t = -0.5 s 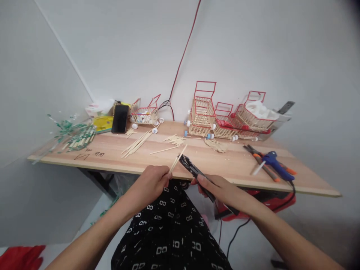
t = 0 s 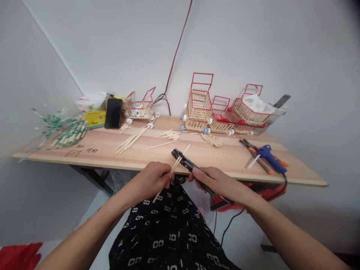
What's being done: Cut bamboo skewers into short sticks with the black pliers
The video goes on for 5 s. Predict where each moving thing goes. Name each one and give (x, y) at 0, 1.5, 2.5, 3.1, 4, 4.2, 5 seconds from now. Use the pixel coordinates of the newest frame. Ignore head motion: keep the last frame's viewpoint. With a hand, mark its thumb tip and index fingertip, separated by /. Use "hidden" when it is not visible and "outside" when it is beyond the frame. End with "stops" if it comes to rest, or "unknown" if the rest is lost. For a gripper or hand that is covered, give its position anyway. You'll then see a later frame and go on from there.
black pliers: (194, 170) (202, 158) (201, 154) (204, 152) (204, 154) (205, 160) (204, 163)
pair of bamboo skewers: (171, 174) (183, 164) (182, 160) (185, 153) (182, 158) (180, 158) (179, 169)
left hand: (171, 175)/(169, 188) (187, 165)/(185, 172) (185, 161)/(185, 166) (185, 157)/(181, 166) (182, 161)/(179, 171) (178, 160)/(174, 169) (189, 170)/(185, 177)
right hand: (193, 169)/(191, 183) (201, 157)/(213, 173) (200, 153)/(211, 169) (200, 159)/(210, 158) (201, 157)/(211, 170) (203, 159)/(208, 176) (204, 158)/(206, 179)

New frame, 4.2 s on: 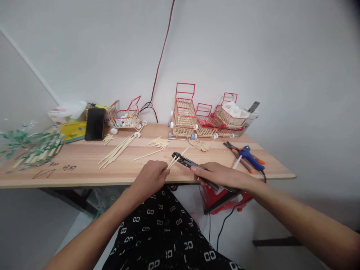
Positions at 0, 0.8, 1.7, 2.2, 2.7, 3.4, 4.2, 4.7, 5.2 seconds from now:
black pliers: (193, 167) (193, 170) (194, 171) (193, 168) (192, 167) (189, 160) (193, 155) (198, 154) (201, 153)
pair of bamboo skewers: (169, 167) (167, 181) (166, 180) (168, 180) (164, 179) (169, 170) (162, 167) (151, 150) (145, 150)
left hand: (167, 170)/(164, 180) (178, 179)/(175, 187) (176, 178)/(177, 184) (177, 177)/(177, 183) (177, 176)/(173, 183) (177, 170)/(173, 176) (168, 165)/(165, 171) (145, 151)/(145, 154) (150, 146)/(151, 148)
right hand: (191, 167)/(198, 183) (192, 167)/(196, 186) (191, 166)/(197, 186) (190, 166)/(201, 184) (187, 162)/(200, 181) (185, 161)/(199, 174) (192, 150)/(200, 166) (200, 148)/(201, 165) (202, 148)/(202, 164)

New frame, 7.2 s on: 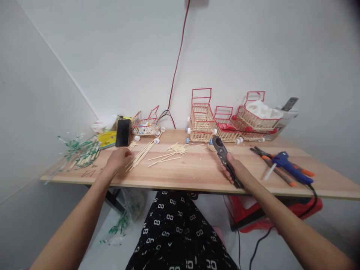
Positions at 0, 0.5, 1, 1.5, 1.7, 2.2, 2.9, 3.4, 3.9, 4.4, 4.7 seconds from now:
black pliers: (226, 160) (226, 160) (227, 160) (227, 160) (227, 160) (227, 161) (228, 160) (223, 158) (216, 157) (209, 155) (183, 161)
bamboo skewers: hidden hidden (157, 152) (157, 150) (156, 149) (119, 159) (124, 135) (148, 150) (149, 152) (163, 162) (176, 178)
left hand: (131, 156)/(131, 157) (126, 159)/(127, 159) (150, 158)/(151, 160) (156, 161)/(158, 163) (150, 158)/(152, 159) (107, 169)/(108, 170) (128, 143)/(127, 144) (155, 159)/(152, 161) (154, 163)/(154, 165) (171, 179)/(167, 181) (184, 192)/(180, 195)

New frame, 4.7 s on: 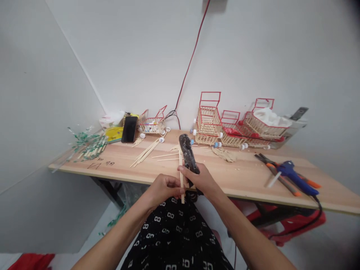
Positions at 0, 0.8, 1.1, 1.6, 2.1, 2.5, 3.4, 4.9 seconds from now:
black pliers: (189, 160) (196, 158) (198, 158) (197, 160) (190, 166) (209, 172) (207, 181) (210, 174)
bamboo skewers: (182, 176) (186, 175) (188, 170) (187, 171) (179, 185) (173, 182) (182, 188) (188, 178)
left hand: (189, 191)/(184, 194) (187, 201)/(187, 199) (186, 199)/(187, 198) (188, 197)/(189, 191) (186, 182)/(183, 186) (177, 186)/(175, 190) (185, 193)/(187, 193) (194, 182)/(190, 186)
right hand: (179, 167)/(182, 172) (185, 164)/(189, 172) (186, 162)/(189, 170) (186, 164)/(190, 174) (181, 172)/(185, 181) (203, 177)/(202, 188) (205, 187)/(207, 200) (208, 178)/(220, 191)

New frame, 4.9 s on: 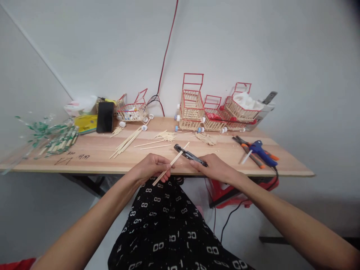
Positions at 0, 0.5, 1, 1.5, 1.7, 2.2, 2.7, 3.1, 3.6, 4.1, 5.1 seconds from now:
black pliers: (192, 157) (192, 157) (192, 155) (203, 152) (208, 151) (211, 150) (219, 146) (225, 145) stops
pair of bamboo skewers: (147, 144) (147, 144) (147, 144) (147, 144) (147, 144) (157, 142) (146, 139) (146, 140) (145, 142) stops
bamboo skewers: (171, 164) (172, 162) (172, 162) (157, 148) (154, 136) (156, 140) (145, 139) (144, 140) (144, 142) stops
left hand: (176, 167)/(173, 171) (177, 165)/(175, 168) (178, 164)/(174, 166) (163, 149)/(159, 151) (153, 139)/(152, 141) (151, 147)/(149, 147) (140, 143)/(142, 143) (141, 144)/(140, 143) (152, 141)/(152, 138) (179, 132)/(179, 133) (191, 132)/(192, 132)
right hand: (190, 162)/(201, 172) (190, 161)/(201, 171) (188, 159)/(201, 169) (199, 149)/(207, 164) (206, 145)/(209, 162) (211, 143)/(209, 161) (221, 139)/(213, 151) (228, 139)/(219, 148) (230, 138)/(218, 150) stops

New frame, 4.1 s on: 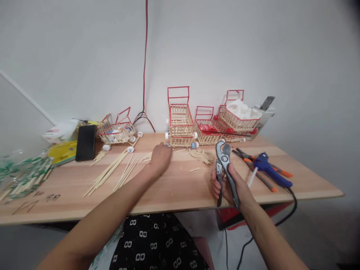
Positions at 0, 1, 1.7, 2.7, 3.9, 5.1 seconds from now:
black pliers: (224, 169) (225, 169) (226, 170) (226, 170) (184, 158) (177, 177)
short bamboo stick: (180, 151) hidden (189, 160) (184, 163) (170, 167) (160, 169)
left hand: (169, 153)/(170, 153) (183, 151)/(185, 150) (182, 160)/(184, 165) (163, 152)/(167, 153) (165, 169)/(166, 173) (159, 172)/(157, 181)
right hand: (227, 164)/(215, 177) (229, 165)/(213, 177) (230, 167)/(216, 180) (230, 166)/(216, 179) (175, 166)/(182, 176) (164, 183)/(163, 189)

